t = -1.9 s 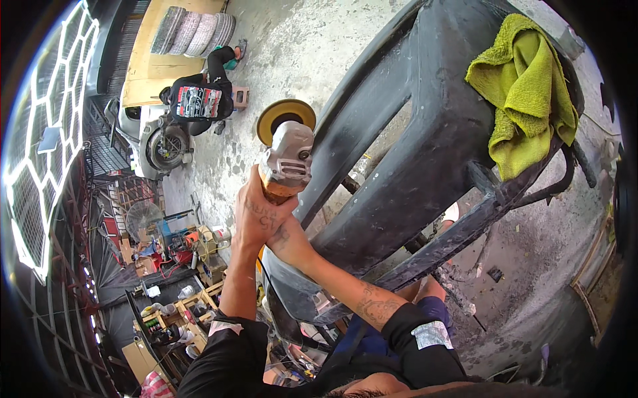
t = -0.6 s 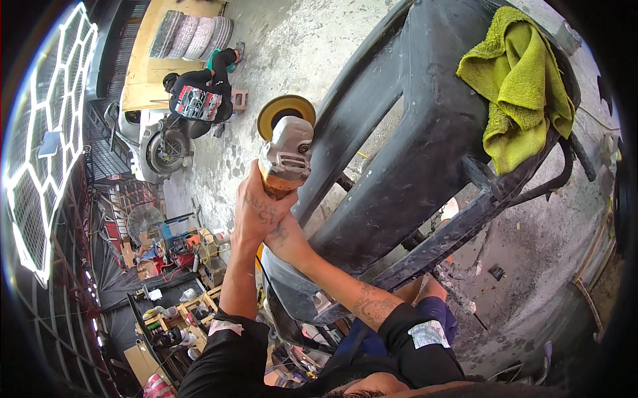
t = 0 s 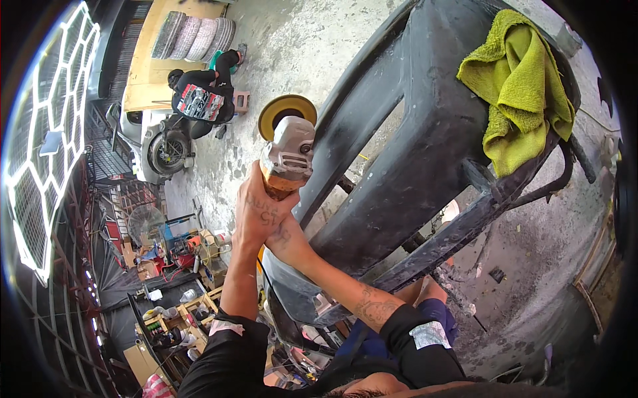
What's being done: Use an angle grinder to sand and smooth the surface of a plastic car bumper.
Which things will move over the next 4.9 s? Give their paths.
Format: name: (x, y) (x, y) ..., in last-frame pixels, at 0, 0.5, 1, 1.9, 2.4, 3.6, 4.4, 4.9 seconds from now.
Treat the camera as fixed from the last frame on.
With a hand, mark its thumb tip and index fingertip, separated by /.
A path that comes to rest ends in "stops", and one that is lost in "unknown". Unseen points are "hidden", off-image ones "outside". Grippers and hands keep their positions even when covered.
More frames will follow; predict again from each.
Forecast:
angle grinder with yellow disc: (285, 167) (286, 167) (287, 163) (282, 171) (283, 170) (291, 153) stops
left hand: (296, 193)/(270, 173) (297, 192)/(272, 172) (298, 190)/(274, 168) (293, 195)/(269, 175) (294, 197)/(268, 176) (302, 180)/(277, 158) stops
right hand: (255, 232)/(261, 199) (254, 234)/(265, 196) (255, 232)/(266, 195) (253, 236)/(257, 204) (253, 238)/(254, 208) (261, 219)/(257, 196) stops

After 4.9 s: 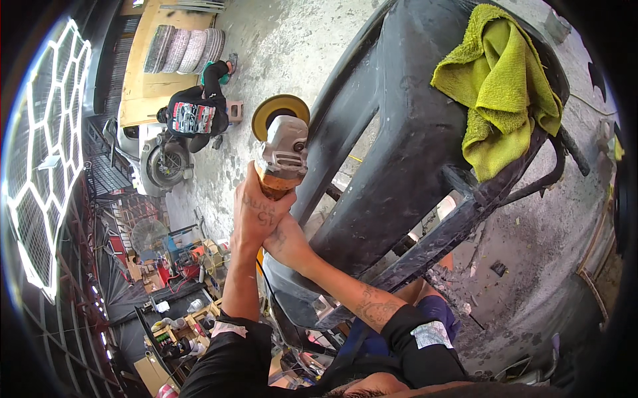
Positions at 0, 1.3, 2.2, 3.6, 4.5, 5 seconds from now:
angle grinder with yellow disc: (279, 167) (278, 173) (282, 159) (276, 160) (285, 152) (284, 151)
left hand: (292, 191)/(266, 175) (290, 197)/(265, 182) (296, 183)/(271, 166) (295, 182)/(268, 166) (298, 179)/(273, 160) (298, 177)/(275, 159)
right hand: (257, 231)/(252, 205) (256, 239)/(252, 215) (259, 228)/(255, 202) (257, 230)/(255, 201) (257, 226)/(264, 190) (256, 226)/(265, 190)

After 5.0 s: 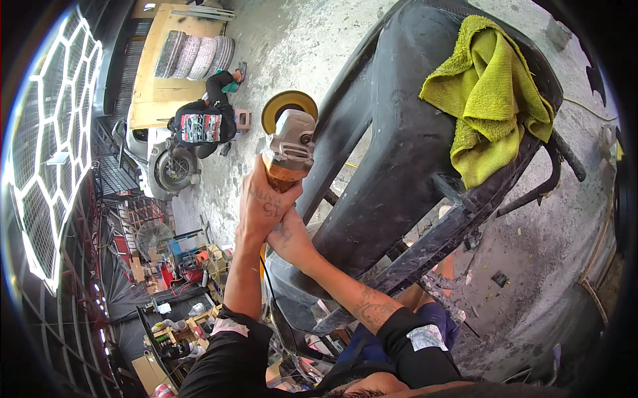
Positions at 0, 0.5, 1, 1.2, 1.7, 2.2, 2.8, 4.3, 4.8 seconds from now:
angle grinder with yellow disc: (286, 159) (286, 160) (285, 160) (286, 160) (282, 163) (283, 168) (281, 169) (280, 173) (281, 177)
left hand: (298, 184)/(277, 166) (295, 182)/(279, 164) (299, 184)/(276, 167) (299, 184)/(276, 167) (295, 186)/(272, 170) (294, 192)/(272, 174) (294, 191)/(273, 174) (290, 197)/(267, 180) (290, 200)/(269, 180)
right hand: (258, 230)/(267, 195) (259, 229)/(266, 197) (259, 230)/(267, 197) (261, 230)/(267, 197) (260, 230)/(266, 204) (260, 234)/(259, 211) (258, 234)/(259, 209) (259, 234)/(256, 215) (260, 236)/(259, 220)

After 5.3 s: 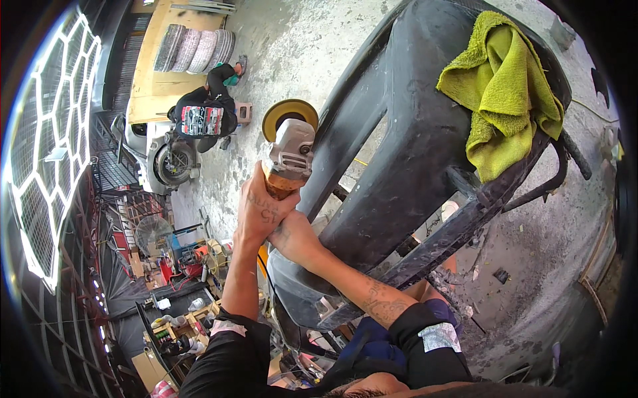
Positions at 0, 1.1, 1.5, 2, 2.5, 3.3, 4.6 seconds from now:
angle grinder with yellow disc: (287, 169) (284, 172) (284, 171) (281, 175) (282, 174) (280, 179) (280, 185)
left hand: (297, 193)/(275, 173) (295, 196)/(275, 175) (296, 196)/(274, 174) (292, 197)/(273, 178) (294, 198)/(274, 177) (291, 203)/(271, 183) (289, 209)/(268, 190)
right hand: (265, 230)/(264, 216) (264, 235)/(266, 221) (266, 234)/(267, 222) (264, 237)/(270, 228) (265, 237)/(270, 226) (261, 241)/(275, 235) (260, 244)/(265, 233)

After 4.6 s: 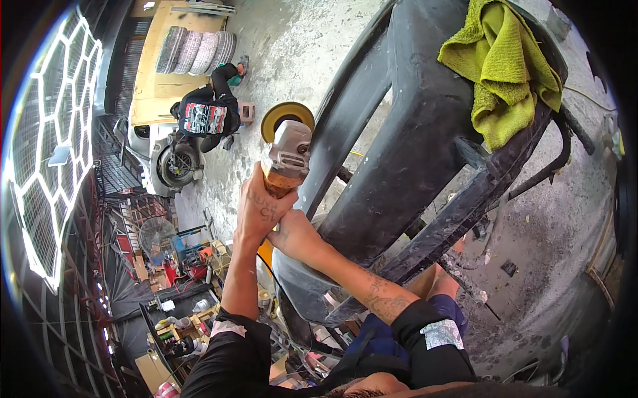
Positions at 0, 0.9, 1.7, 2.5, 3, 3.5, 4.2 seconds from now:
right hand: (265, 232)/(270, 221) (268, 234)/(272, 222) (265, 235)/(272, 226) (263, 238)/(275, 229) (263, 236)/(273, 226) (262, 238)/(275, 231) (262, 238)/(276, 232)

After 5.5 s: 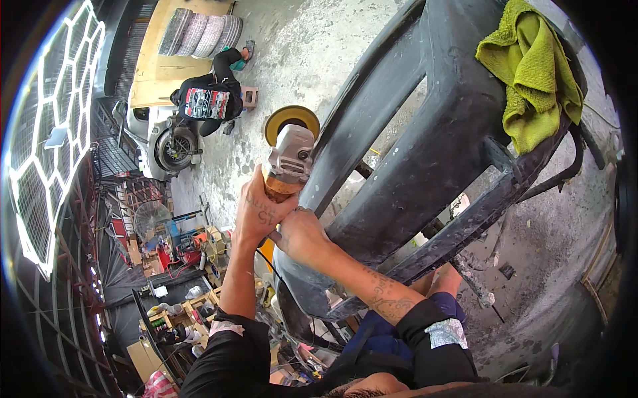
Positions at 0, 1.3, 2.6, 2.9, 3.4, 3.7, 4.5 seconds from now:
angle grinder with yellow disc: (286, 173) (287, 179) (229, 272) (230, 312) (230, 333) (219, 333) (221, 343)
yellow-green microfiber cloth: (531, 74) (531, 74) (531, 74) (531, 74) (531, 74) (522, 74) (365, 154)
left hand: (296, 195)/(276, 175) (296, 198)/(276, 182) (246, 283)/(240, 276) (246, 316)/(242, 310) (243, 335)/(241, 327) (231, 338)/(231, 330) (230, 347)/(232, 338)
right hand: (268, 236)/(285, 235) (272, 240)/(287, 235) (303, 243)/(310, 228) (314, 252)/(313, 232) (488, 145)/(507, 96) (521, 45)/(531, 27) (331, 187)/(325, 176)

